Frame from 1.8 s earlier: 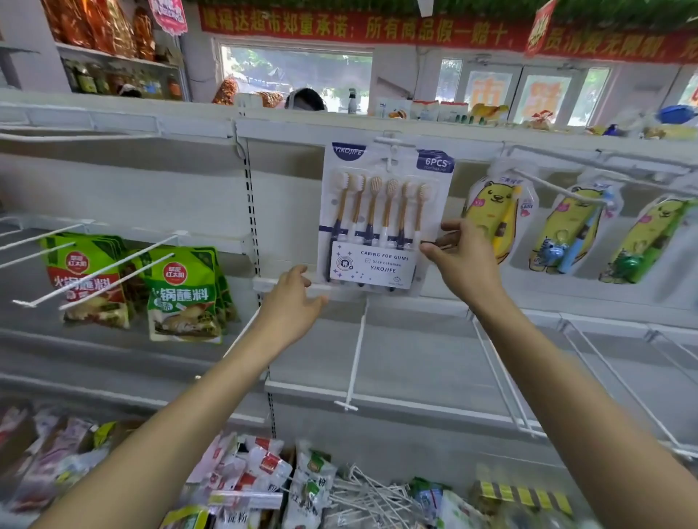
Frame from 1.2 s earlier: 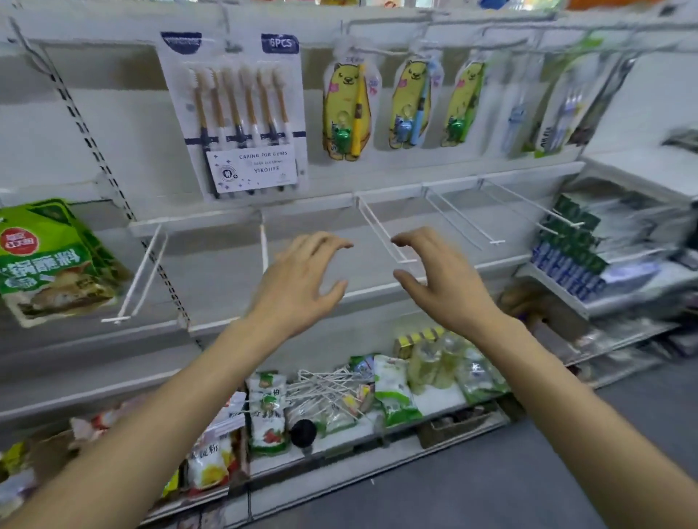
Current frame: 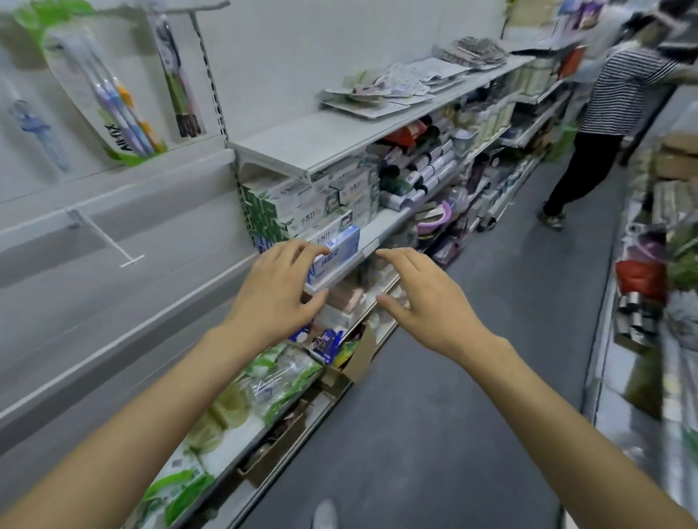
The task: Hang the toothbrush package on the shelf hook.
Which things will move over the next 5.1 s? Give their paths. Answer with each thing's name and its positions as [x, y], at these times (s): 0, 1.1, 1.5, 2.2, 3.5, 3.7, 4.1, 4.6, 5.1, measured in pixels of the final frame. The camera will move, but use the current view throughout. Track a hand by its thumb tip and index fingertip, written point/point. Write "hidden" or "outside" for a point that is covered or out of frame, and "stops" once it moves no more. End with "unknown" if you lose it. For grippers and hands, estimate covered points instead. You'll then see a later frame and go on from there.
slim pack of black and pink toothbrushes: hidden [372, 88] [372, 88] [380, 81] [372, 59] [360, 89] [326, 139] [290, 122] [285, 77]
yellow bear pack with green toothbrush: hidden [348, 94] [348, 94] [360, 104] [340, 111] [335, 123] [299, 156] [276, 162] [278, 132]
left hand: [324, 289]/[324, 252] [412, 171]/[412, 155] [417, 133]/[414, 119] [385, 96]/[370, 84] [367, 76]/[364, 88] [356, 112]/[351, 118] [322, 173]/[312, 166] [282, 156]/[270, 154] [272, 115]/[267, 106]
right hand: [380, 294]/[380, 251] [436, 175]/[435, 155] [442, 140]/[437, 122] [402, 96]/[396, 82] [384, 101]/[377, 94] [380, 109]/[373, 103] [350, 143]/[342, 134] [322, 149]/[318, 141] [319, 125]/[316, 115]

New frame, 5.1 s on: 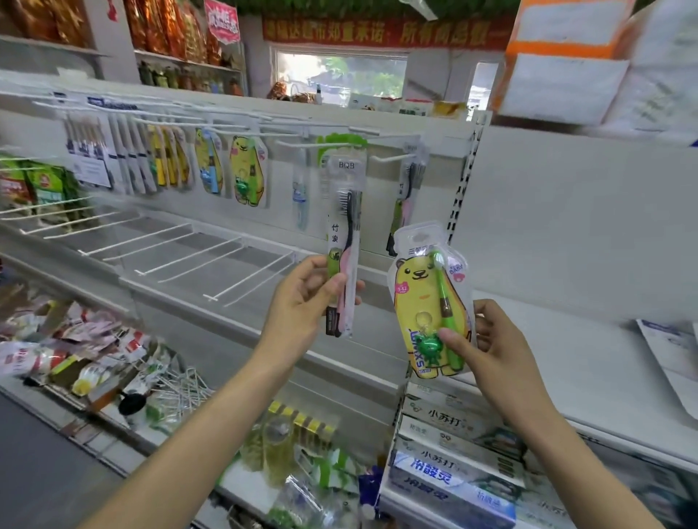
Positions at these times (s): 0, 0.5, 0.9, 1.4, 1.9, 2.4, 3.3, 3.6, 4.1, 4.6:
slim pack of black and pink toothbrushes: [344, 248] [338, 240] [346, 234] [365, 226] [377, 221] [396, 211] [404, 209] stops
yellow bear pack with green toothbrush: [431, 302] [424, 306] [414, 314] [435, 317] [430, 312] [453, 319] [415, 303] [357, 288] [241, 286] [135, 270]
left hand: [340, 277]/[348, 265] [329, 264]/[338, 255] [331, 260]/[341, 252] [354, 250]/[359, 242] [367, 245]/[371, 237] [389, 226]/[393, 224] [363, 268]/[366, 260] [342, 329]/[339, 309] [205, 329]/[200, 307] [56, 309]/[65, 282]
right hand: [440, 331]/[452, 318] [418, 328]/[430, 318] [394, 333]/[407, 324] [413, 336]/[429, 331] [413, 327]/[428, 321] [440, 334]/[454, 329] [425, 311]/[422, 310] [362, 300]/[360, 296] [235, 285]/[234, 279] [93, 250]/[96, 245]

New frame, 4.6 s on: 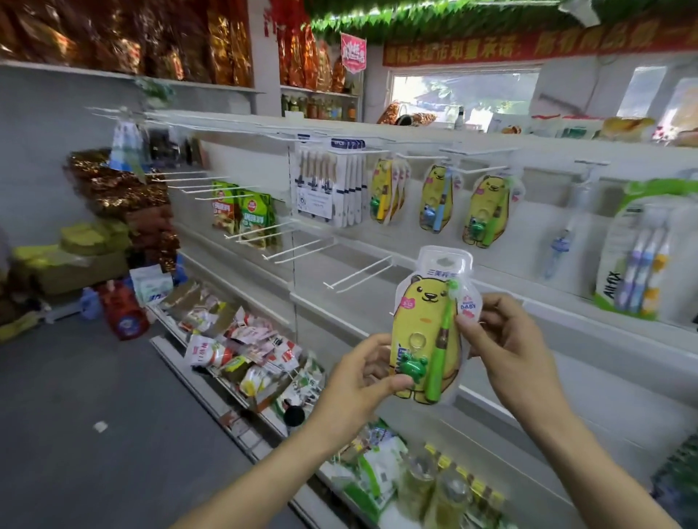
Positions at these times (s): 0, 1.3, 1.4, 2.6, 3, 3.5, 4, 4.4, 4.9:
yellow bear pack with green toothbrush: [433, 326] [444, 228] [446, 224] [480, 214] [493, 211] [492, 208] [490, 216] stops
left hand: [415, 376]/[407, 343] [414, 267]/[416, 247] [415, 262]/[416, 245] [456, 244]/[453, 232] [474, 241]/[471, 232] [467, 236]/[464, 235] [437, 275]/[445, 263] [434, 291]/[447, 264] [479, 370]/[506, 338]
right hand: [456, 318]/[461, 313] [458, 215]/[463, 211] [458, 214]/[462, 209] [494, 205]/[497, 202] [501, 192]/[509, 200] [505, 207]/[511, 207] [492, 283]/[500, 263] [479, 310]/[486, 286] [540, 405]/[571, 373]

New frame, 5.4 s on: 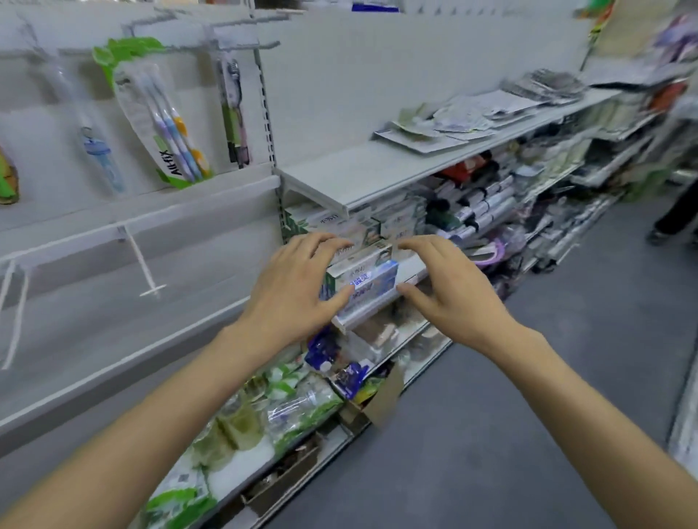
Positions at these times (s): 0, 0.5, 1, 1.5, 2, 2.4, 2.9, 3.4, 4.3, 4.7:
second yellow bear pack with green toothbrush: hidden [421, 128] [421, 128] [421, 128] [423, 131] [426, 123] [428, 96] [424, 115] [395, 169] [359, 225]
green and white All-fix toothbrush three-pack: hidden [449, 122] [449, 122] [449, 122] [440, 119] [427, 127] [432, 108] [427, 110] [379, 136] [327, 176]
left hand: [351, 285]/[346, 242] [488, 239]/[484, 209] [484, 203]/[481, 181] [446, 146]/[445, 131] [406, 139]/[426, 123] [417, 127]/[424, 118] [423, 89]/[418, 84] [419, 103]/[407, 103] [382, 159]/[374, 155] [336, 219]/[330, 212]
right hand: [398, 282]/[401, 244] [530, 251]/[528, 217] [517, 208]/[512, 184] [478, 157]/[476, 140] [457, 120]/[453, 110] [448, 123]/[440, 117] [448, 112]/[446, 101] [441, 105]/[439, 100] [405, 140]/[399, 137] [363, 183]/[353, 181]

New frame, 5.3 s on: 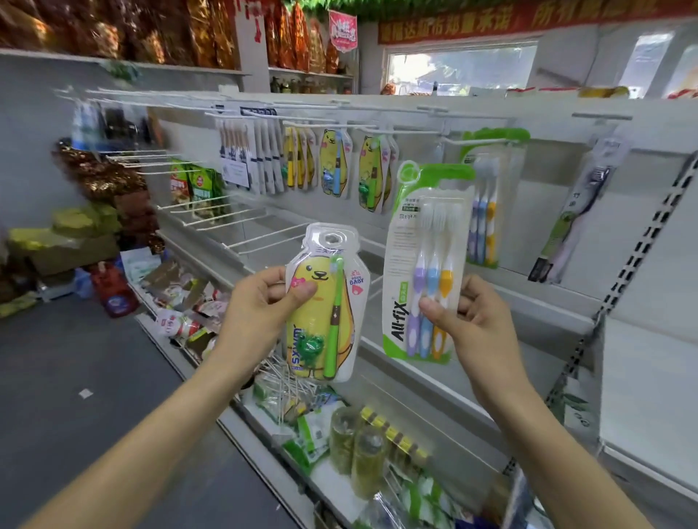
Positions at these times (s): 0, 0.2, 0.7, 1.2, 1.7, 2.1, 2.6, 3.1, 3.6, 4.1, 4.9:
second yellow bear pack with green toothbrush: [324, 303] [315, 279] [306, 256] [295, 259] [305, 258] [308, 246] [311, 252] [288, 252] [240, 257] [220, 229] [262, 172]
green and white All-fix toothbrush three-pack: [426, 264] [419, 255] [387, 234] [388, 214] [414, 207] [444, 196] [461, 194] [471, 200] [466, 191] stops
left hand: [312, 286]/[316, 278] [303, 263]/[307, 257] [304, 242]/[311, 238] [300, 245]/[308, 242] [306, 245]/[315, 243] [307, 235]/[316, 233] [308, 243]/[316, 240] [288, 241]/[299, 240] [244, 243]/[258, 243] [214, 273]/[233, 261] [260, 224]/[269, 210]
right hand: [425, 302]/[430, 287] [418, 296]/[424, 282] [391, 282]/[401, 273] [396, 256]/[407, 245] [421, 238]/[430, 234] [448, 224]/[456, 222] [461, 219]/[467, 213] [447, 271]/[464, 266] [289, 243]/[292, 242] [254, 220]/[257, 212] [282, 158]/[286, 149]

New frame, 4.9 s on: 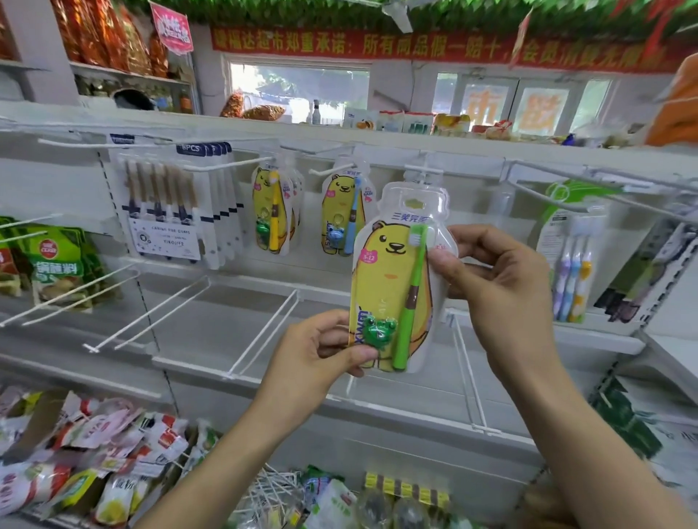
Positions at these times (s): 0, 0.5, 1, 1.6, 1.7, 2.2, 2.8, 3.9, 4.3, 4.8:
second yellow bear pack with green toothbrush: [400, 278] [402, 268] [406, 261] [403, 263] [402, 261] [402, 265] [399, 248] [411, 223] stops
left hand: [374, 352]/[375, 324] [372, 338]/[376, 312] [384, 328]/[387, 302] [384, 331]/[391, 306] [378, 328]/[387, 304] [379, 337]/[389, 310] [381, 301]/[386, 272] [398, 264]/[399, 255] [399, 264]/[400, 257] [395, 305]/[406, 294]
right hand: [433, 252]/[435, 237] [434, 242]/[439, 227] [436, 241]/[441, 227] [436, 240]/[440, 225] [437, 239]/[440, 222] [421, 225]/[443, 178] [413, 211]/[433, 182] [427, 208]/[430, 212] [426, 209]/[431, 219] [462, 288]/[469, 274]

